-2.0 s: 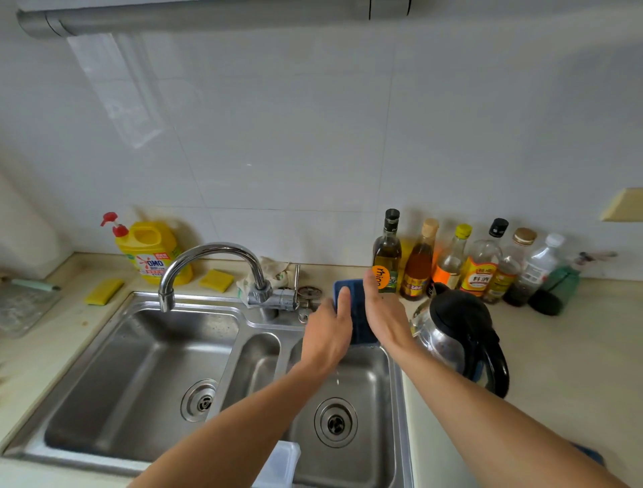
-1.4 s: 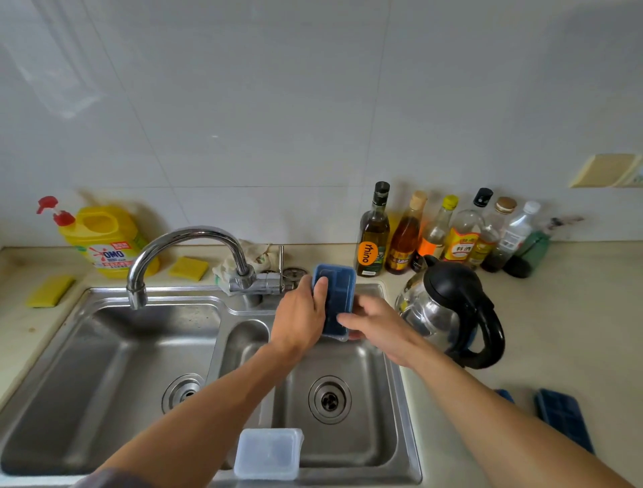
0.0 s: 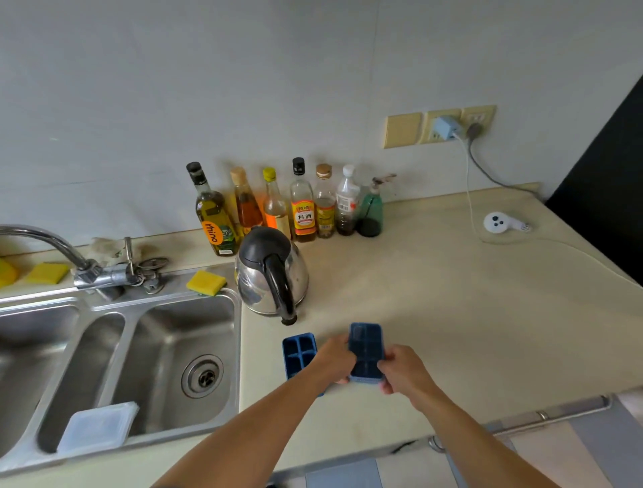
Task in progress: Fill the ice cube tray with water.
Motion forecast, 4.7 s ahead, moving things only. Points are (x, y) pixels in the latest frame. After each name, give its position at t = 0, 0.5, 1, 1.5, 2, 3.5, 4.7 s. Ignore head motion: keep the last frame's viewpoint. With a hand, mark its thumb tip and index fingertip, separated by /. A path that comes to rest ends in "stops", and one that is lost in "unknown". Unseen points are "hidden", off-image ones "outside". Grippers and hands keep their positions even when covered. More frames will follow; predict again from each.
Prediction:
blue ice cube tray: (299, 354) (299, 354) (299, 354) (306, 370) (262, 352) (192, 375) (192, 375)
steel kettle with black handle: (270, 272) (270, 272) (270, 272) (270, 272) (270, 272) (270, 272) (262, 283)
left hand: (346, 358)/(361, 347) (319, 324)/(327, 324) (283, 344)/(283, 334) (279, 350)/(288, 343) (238, 340)/(238, 345) (170, 361)/(170, 361) (186, 336)/(194, 340)
right hand: (388, 368)/(378, 367) (364, 340)/(364, 333) (325, 374)/(323, 373) (338, 377)/(325, 372) (283, 339)/(285, 328) (204, 335)/(207, 329) (263, 273)/(255, 307)

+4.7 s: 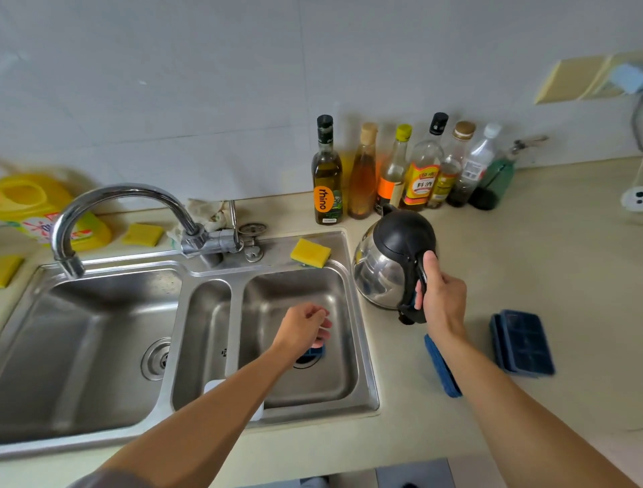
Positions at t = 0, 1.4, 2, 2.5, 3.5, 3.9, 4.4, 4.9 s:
steel kettle with black handle: (396, 261) (346, 363) (344, 363) (350, 366) (366, 365) (370, 362) (373, 363) (376, 366)
left hand: (318, 314)/(327, 318) (303, 376)/(320, 380) (299, 374)/(317, 376) (303, 378)/(323, 381) (317, 376)/(337, 383) (320, 372)/(340, 382) (322, 373)/(341, 380) (325, 375)/(344, 383)
right hand: (427, 254)/(417, 291) (364, 344)/(384, 392) (361, 344)/(378, 392) (369, 349)/(392, 397) (392, 345)/(416, 397) (397, 338)/(416, 388) (400, 338)/(418, 389) (406, 344)/(427, 397)

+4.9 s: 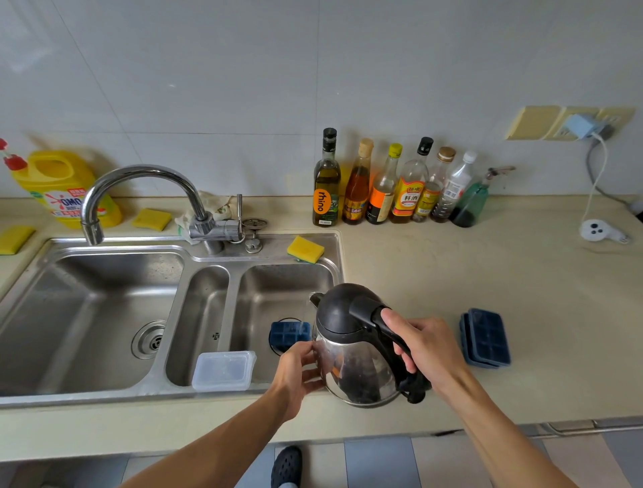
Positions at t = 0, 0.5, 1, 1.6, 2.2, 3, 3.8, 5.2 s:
clear plastic tray lid: (223, 370) (223, 370) (223, 370) (223, 370) (223, 370) (221, 366) (287, 324) (290, 331)
steel kettle with black handle: (357, 343) (357, 334) (366, 291) (386, 257) (393, 257) stops
left hand: (311, 348)/(327, 356) (312, 336)/(326, 343) (331, 276)/(338, 274) (363, 251)/(365, 238) (241, 298)/(245, 301) (186, 370)/(191, 377) (263, 330)/(266, 323) (272, 330)/(272, 334)
right hand: (382, 309)/(397, 351) (389, 305)/(398, 345) (402, 272)/(394, 306) (415, 244)/(404, 270) (307, 284)/(319, 300) (240, 369)/(253, 378) (308, 329)/(308, 330) (311, 334)/(308, 339)

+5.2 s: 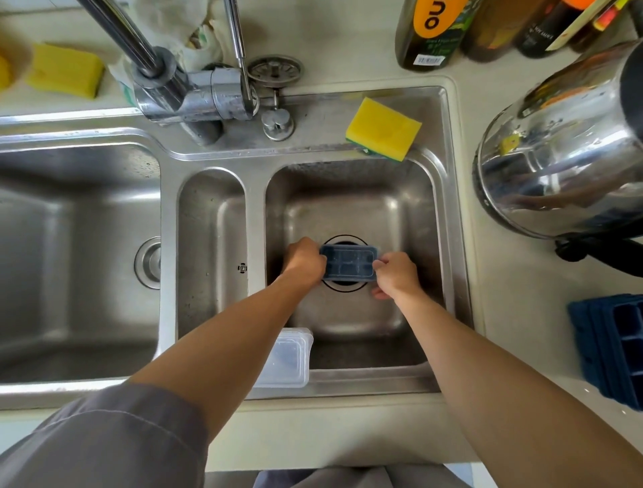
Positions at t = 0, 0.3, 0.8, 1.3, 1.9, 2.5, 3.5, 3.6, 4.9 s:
blue ice cube tray: (349, 264) (348, 263) (372, 269) (450, 306) (481, 232) (439, 246) (466, 280) (464, 279) hidden
clear plastic tray lid: (349, 262) (348, 261) (374, 269) (458, 313) (491, 237) (446, 248) (473, 283) (472, 282) hidden
left hand: (320, 257)/(320, 259) (322, 257)/(321, 259) (334, 210)/(336, 242) (393, 195)/(394, 259) (427, 49)/(381, 153) (403, 155)/(406, 210) (479, 162)/(440, 233) (471, 168)/(435, 232) unknown
right hand: (378, 264)/(373, 267) (377, 263)/(373, 263) (406, 271)/(395, 285) (494, 223)/(506, 304) (586, 127)/(503, 236) (504, 76)/(440, 195) (608, 34)/(519, 219) (578, 48)/(501, 223) unknown

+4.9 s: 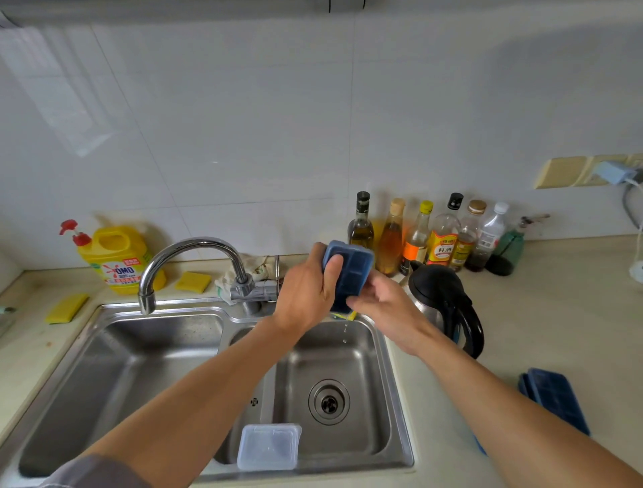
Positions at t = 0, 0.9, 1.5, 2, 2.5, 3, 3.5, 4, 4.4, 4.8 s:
blue ice cube tray: (348, 276) (349, 282) (535, 324) (558, 389) (554, 398) (562, 398) stops
blue ice cube tray: (490, 405) (490, 405) (490, 405) (490, 405) (490, 405) (490, 405) (489, 420) (491, 416) (498, 411) (437, 401)
clear plastic tray lid: (348, 274) (348, 279) (546, 323) (570, 388) (565, 396) stops
left hand: (338, 251)/(330, 255) (337, 253)/(339, 269) (535, 304)/(512, 312) (547, 390)/(544, 377) (541, 399)/(539, 382) (463, 383)/(456, 376) (448, 399)/(457, 394) (448, 398)/(452, 391) (454, 390)/(453, 390) (399, 389)/(404, 389)
right hand: (345, 298)/(341, 275) (349, 301)/(346, 288) (560, 338)/(550, 343) (594, 404)/(578, 407) (591, 415)/(574, 400) (514, 406)/(521, 413) (516, 428)/(520, 435) (518, 427)/(514, 422) (526, 416)/(522, 411) (465, 400)/(462, 398)

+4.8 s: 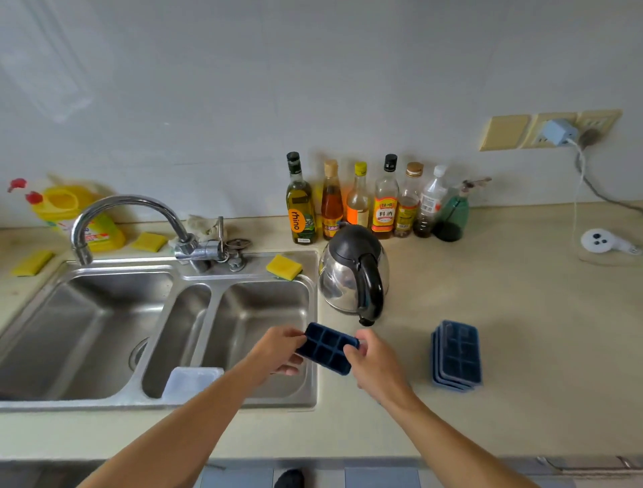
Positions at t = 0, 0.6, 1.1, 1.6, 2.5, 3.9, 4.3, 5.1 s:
blue ice cube tray: (328, 348) (265, 337) (266, 344) (264, 350) stops
steel kettle with black handle: (354, 270) (354, 270) (354, 270) (354, 270) (351, 271) (290, 349) stops
left hand: (302, 339)/(309, 339) (249, 340)/(253, 341) (253, 350)/(257, 349) (257, 327)/(263, 331) (272, 307)/(278, 313) (247, 357)/(257, 368) (244, 360)/(256, 367) (246, 365)/(260, 368)
right hand: (349, 348)/(349, 346) (280, 338)/(285, 334) (284, 353)/(277, 341) (294, 309)/(294, 311) (372, 260)/(355, 291) (287, 323)/(296, 366) (278, 320)/(285, 359) (278, 318)/(281, 357)

